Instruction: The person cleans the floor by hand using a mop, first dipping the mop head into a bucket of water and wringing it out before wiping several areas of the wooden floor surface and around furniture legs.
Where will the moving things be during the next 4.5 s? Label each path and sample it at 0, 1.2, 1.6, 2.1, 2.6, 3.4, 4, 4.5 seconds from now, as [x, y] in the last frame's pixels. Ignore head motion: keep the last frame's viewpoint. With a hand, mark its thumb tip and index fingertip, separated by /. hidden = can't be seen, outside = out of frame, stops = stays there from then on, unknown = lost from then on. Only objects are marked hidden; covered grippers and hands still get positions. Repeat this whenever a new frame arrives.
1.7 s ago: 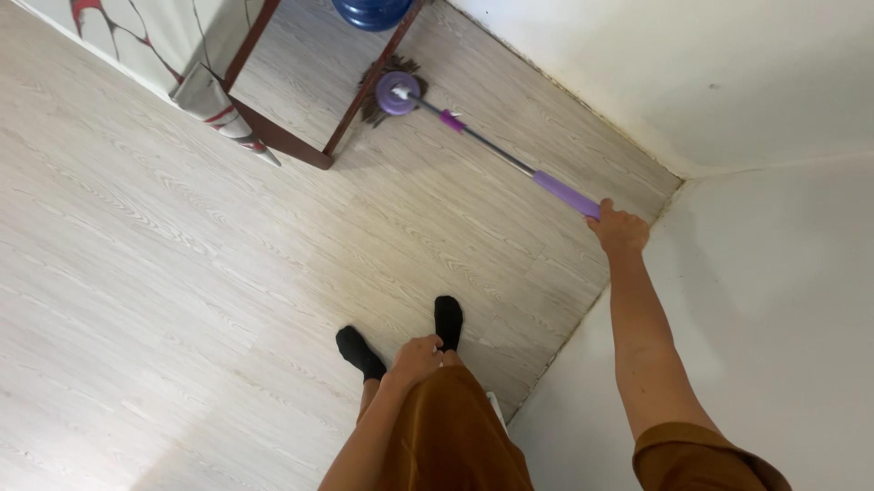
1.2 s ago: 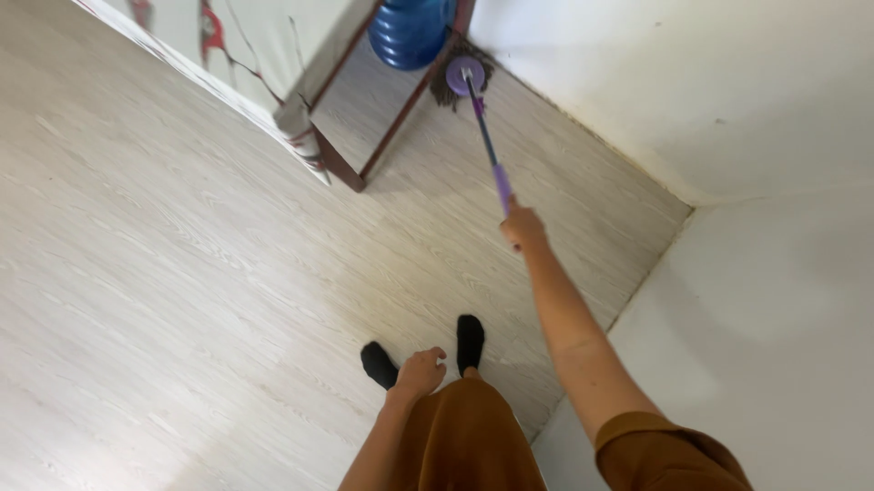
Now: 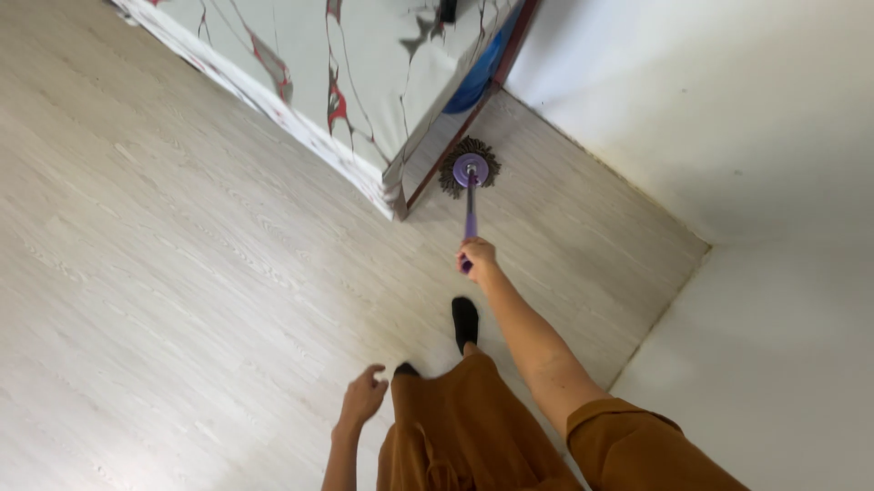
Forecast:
purple spin mop with metal pole: [471, 206] [486, 166] [485, 195] [476, 218] [460, 224] [451, 272] [453, 268] [500, 180]
left hand: [384, 380]/[381, 365] [461, 197]/[476, 192] [447, 164]/[446, 167] [434, 176]/[433, 183] [438, 225]/[432, 227] [435, 380]/[421, 351] [481, 418]/[450, 369] [511, 290]/[490, 244]
right hand: [457, 250]/[461, 241] [468, 199]/[457, 200] [505, 211]/[505, 210] [502, 243]/[504, 227] [457, 214]/[478, 210] [431, 300]/[435, 297] [452, 326]/[469, 304] [488, 244]/[497, 233]

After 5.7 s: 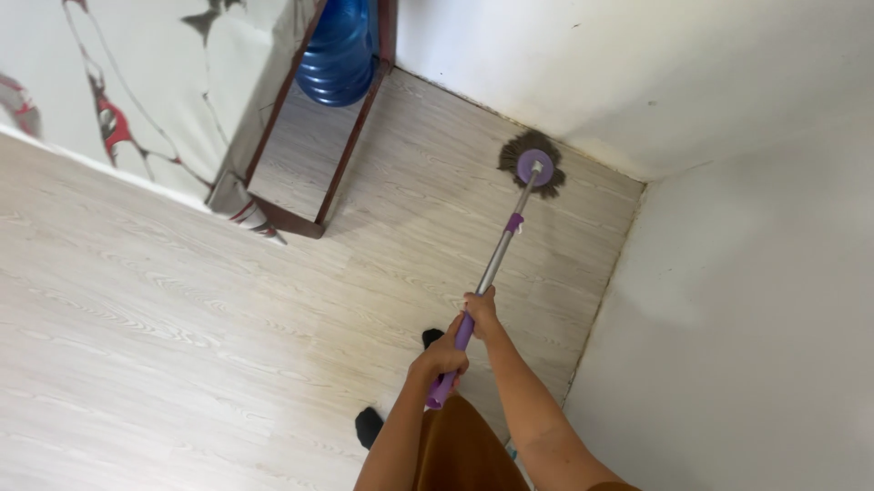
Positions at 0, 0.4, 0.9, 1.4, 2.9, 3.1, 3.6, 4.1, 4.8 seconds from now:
purple spin mop with metal pole: [505, 240] [390, 251] [388, 230] [512, 230] [407, 257] [466, 266] [517, 333] [469, 298] [468, 367]
left hand: [459, 369]/[459, 311] [387, 413]/[365, 358] [428, 379]/[392, 323] [507, 387]/[486, 323] [446, 423]/[430, 402] [470, 438]/[458, 419] [421, 450]/[422, 423] [435, 470]/[427, 432] outside
right hand: [465, 294]/[481, 284] [378, 327]/[401, 299] [393, 313]/[406, 279] [486, 312]/[504, 290] [408, 324]/[422, 297] [451, 330]/[466, 313] [469, 352]/[475, 353] [445, 343]/[468, 326] [415, 405]/[445, 392]

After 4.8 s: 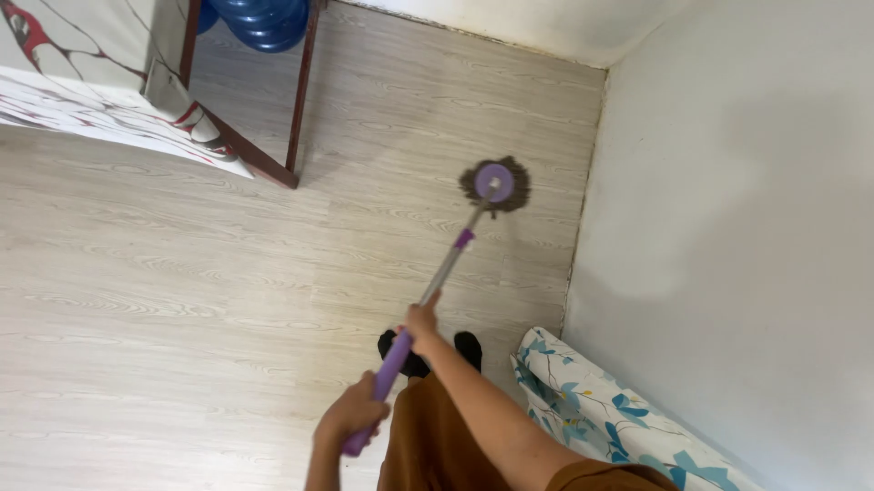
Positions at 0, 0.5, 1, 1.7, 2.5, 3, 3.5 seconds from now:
purple spin mop with metal pole: [453, 256] [525, 197] [518, 287] [432, 282] [431, 316] [526, 316] [383, 345]
left hand: [385, 409]/[377, 385] [509, 345]/[490, 317] [457, 427]/[449, 404] [412, 467]/[404, 431] outside/[366, 463] [459, 460]/[453, 413] outside
right hand: [414, 307]/[441, 293] [502, 254]/[521, 238] [482, 334]/[506, 319] [416, 337]/[441, 313] [397, 366]/[427, 344] [488, 350]/[514, 337] [345, 400]/[381, 371]

